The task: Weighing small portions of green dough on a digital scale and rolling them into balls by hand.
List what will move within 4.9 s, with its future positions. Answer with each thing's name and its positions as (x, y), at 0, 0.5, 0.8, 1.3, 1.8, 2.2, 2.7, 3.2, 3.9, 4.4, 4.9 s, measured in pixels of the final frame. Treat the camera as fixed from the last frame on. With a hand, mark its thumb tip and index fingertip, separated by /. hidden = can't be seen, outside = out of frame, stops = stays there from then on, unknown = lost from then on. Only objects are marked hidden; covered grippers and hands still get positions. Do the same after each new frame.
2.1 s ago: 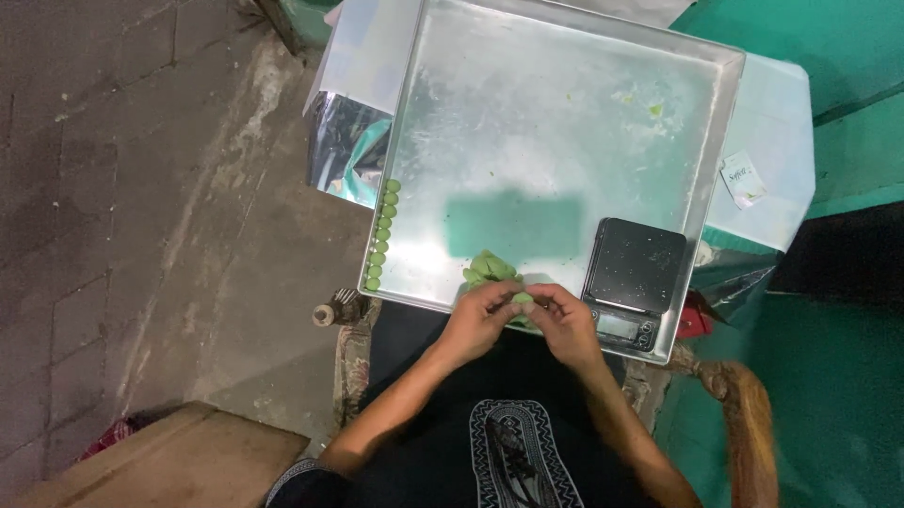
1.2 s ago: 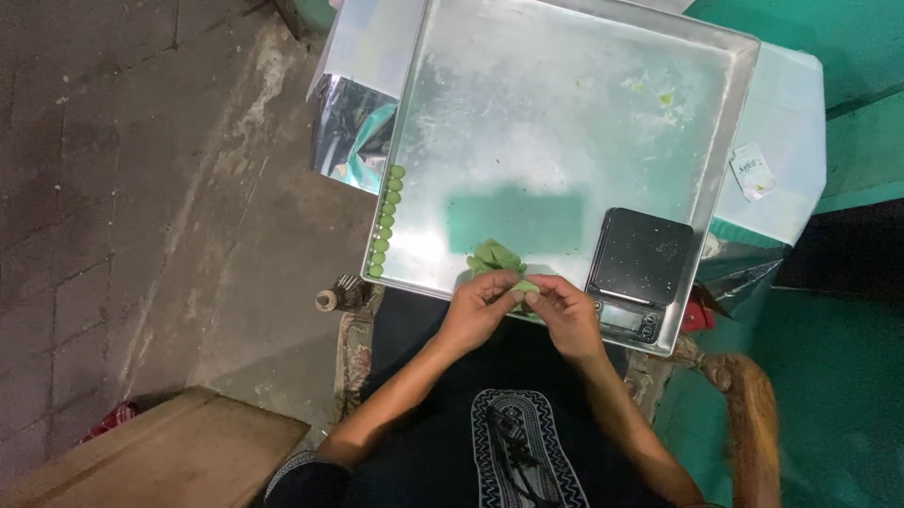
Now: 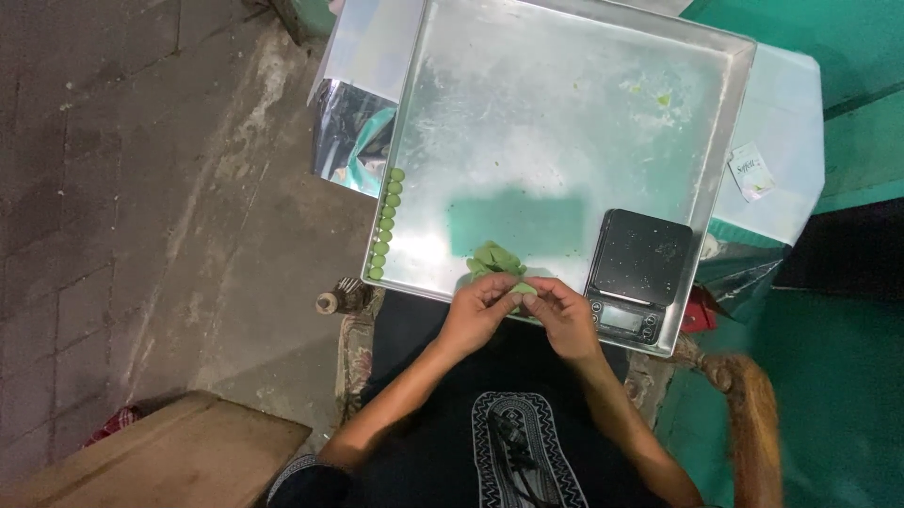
small green dough portion: (524, 288) (528, 291) (526, 296) (527, 303) (525, 299) (565, 308) (633, 263) (642, 257) stops
green dough scrap: hidden hidden hidden hidden (509, 302) (508, 306) (498, 281) (509, 281) stops
left hand: (526, 295)/(522, 279) (526, 297)/(527, 276) (516, 297)/(526, 279) (522, 297)/(530, 292) (515, 290)/(522, 288) (510, 296)/(522, 299) (511, 281)/(509, 270) stops
right hand: (524, 298)/(524, 279) (529, 295)/(529, 276) (528, 300)/(528, 281) (529, 304)/(527, 290) (517, 307)/(525, 289) (546, 298)/(551, 290) (641, 260)/(655, 248) (514, 299)/(518, 281) stops

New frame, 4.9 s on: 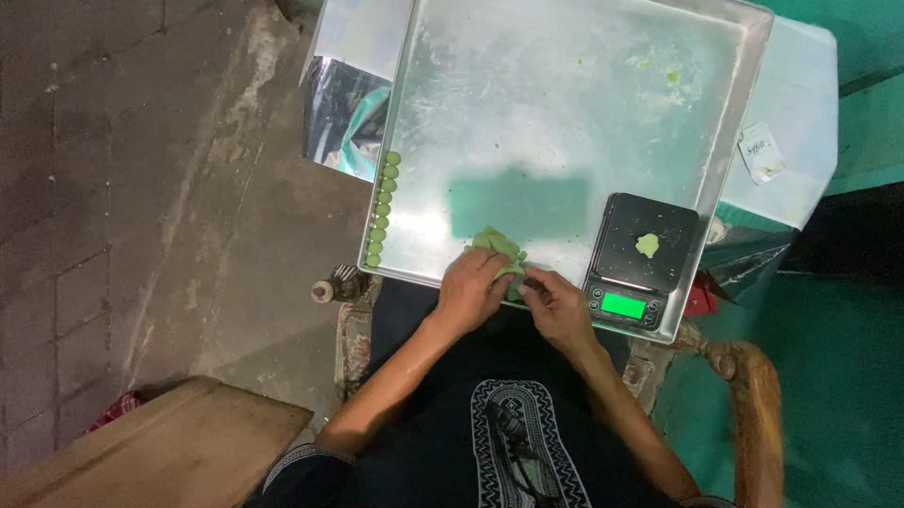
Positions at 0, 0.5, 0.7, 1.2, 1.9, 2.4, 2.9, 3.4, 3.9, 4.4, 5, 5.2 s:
small green dough portion: (647, 244) (647, 244) (647, 244) (647, 244) (646, 246) (641, 249) (592, 274) (513, 318) (507, 330) (510, 353) (522, 277) (526, 268)
green dough scrap: (513, 268) (512, 268) (512, 268) (513, 268) (538, 278) (538, 278) (538, 278) (538, 278) (538, 278) (538, 278) hidden hidden
left hand: (511, 275)/(508, 261) (510, 274)/(508, 260) (510, 275)/(507, 261) (511, 275)/(508, 262) (511, 277)/(506, 265) (513, 273)/(511, 263) (533, 296)/(529, 283) (518, 321)/(522, 309) (505, 325)/(502, 307) (506, 337)/(509, 319) (519, 283)/(519, 270) (519, 271)/(522, 270)
right hand: (518, 289)/(523, 271) (518, 290)/(523, 270) (519, 290)/(523, 270) (516, 289)/(521, 270) (655, 243)/(665, 231) (631, 255)/(647, 244) (587, 279)/(597, 261) (516, 318)/(515, 299) (506, 331)/(512, 320) (509, 358)/(511, 355) (523, 282)/(529, 268) (516, 278)/(530, 259)

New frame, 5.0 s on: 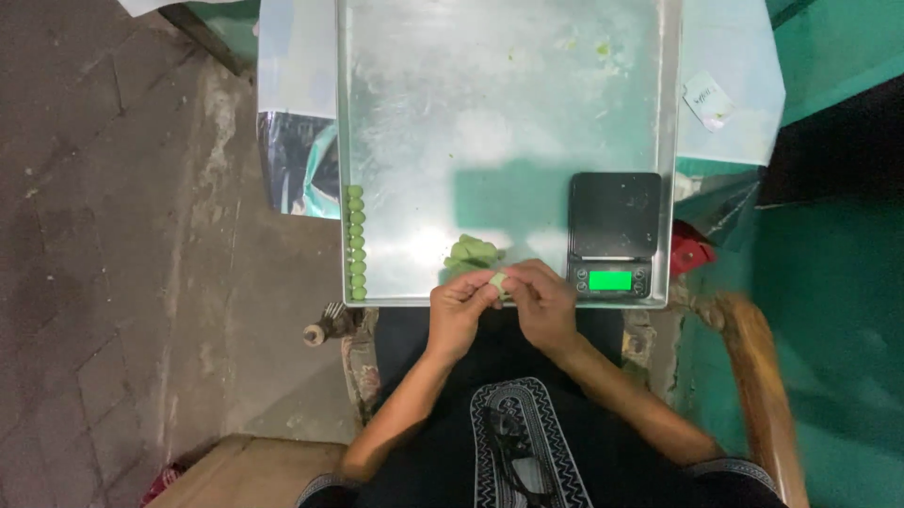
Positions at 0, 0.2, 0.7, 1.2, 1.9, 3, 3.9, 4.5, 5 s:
left hand: (498, 287)/(496, 274) (496, 276)/(499, 274) (496, 279)/(500, 280) (493, 270)/(500, 268) (501, 273)/(505, 265) (491, 270)/(509, 265) (494, 272)/(516, 260) (497, 275)/(516, 275) (489, 259)/(515, 275)

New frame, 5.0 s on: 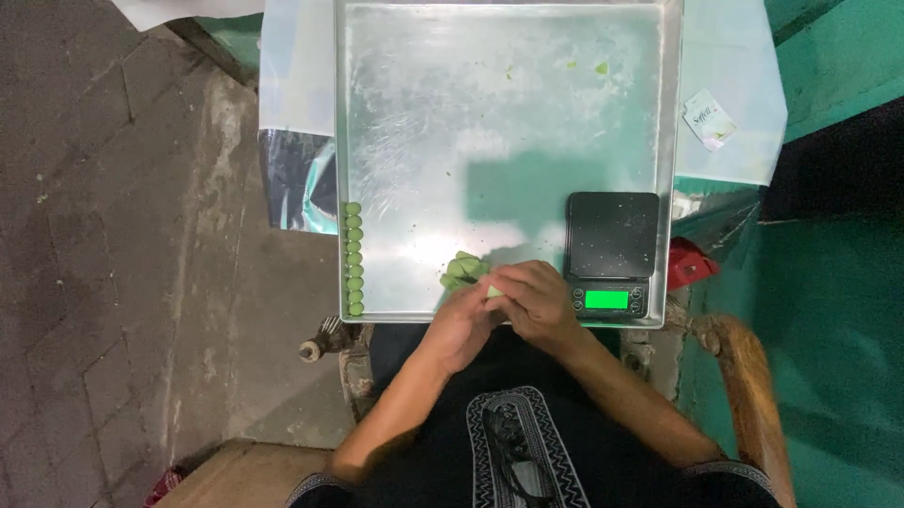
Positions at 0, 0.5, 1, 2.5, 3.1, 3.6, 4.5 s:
small green dough portion: (494, 291) (503, 281) (497, 284) (495, 300) (499, 288) (506, 327) (500, 307)
left hand: (488, 271)/(514, 288) (505, 287)/(516, 280) (499, 291)/(495, 278) (490, 291)/(501, 309) (494, 285)/(512, 296) (504, 320)/(504, 346) (492, 300)/(508, 309)
right hand: (484, 300)/(486, 278) (505, 280)/(501, 277) (497, 294)/(497, 281) (491, 305)/(491, 291) (500, 297)/(495, 278) (509, 332)/(501, 314) (498, 313)/(495, 301)

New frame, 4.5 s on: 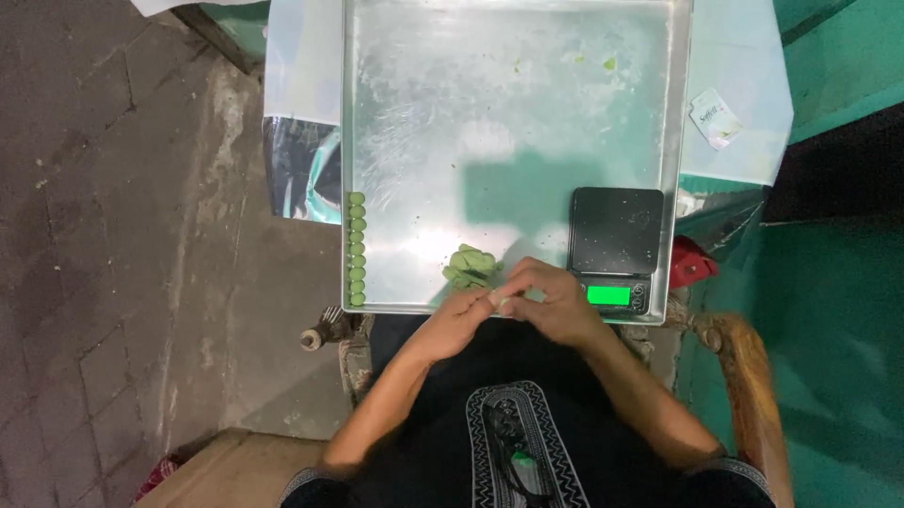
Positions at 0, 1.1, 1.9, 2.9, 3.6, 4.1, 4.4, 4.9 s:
small green dough portion: (501, 302) (505, 292) (496, 283) (495, 292) (493, 278) (504, 299) (499, 284) (504, 285)
left hand: (493, 295)/(508, 305) (504, 286)/(511, 285) (496, 274)/(513, 283) (494, 282)/(514, 293) (491, 269)/(517, 284) (502, 294)/(518, 310) (503, 277)/(521, 282) (500, 271)/(515, 275)
right hand: (499, 308)/(497, 296) (502, 301)/(508, 284) (495, 291)/(493, 279) (496, 299)/(493, 285) (493, 287)/(491, 262) (496, 317)/(490, 290) (500, 289)/(499, 282) (490, 295)/(493, 261)

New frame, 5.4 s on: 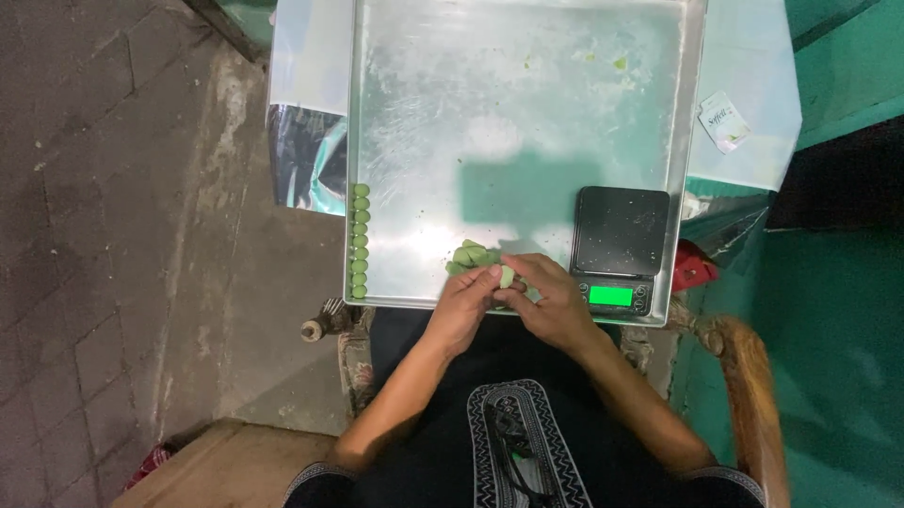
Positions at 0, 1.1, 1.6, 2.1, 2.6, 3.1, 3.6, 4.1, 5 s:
right hand: (498, 294)/(502, 259) (497, 293)/(499, 262) (495, 292)/(499, 261) (495, 292)/(500, 260) (495, 292)/(499, 261) (496, 292)/(498, 262) (496, 292)/(499, 262) (509, 276)/(506, 266) (499, 297)/(502, 269)

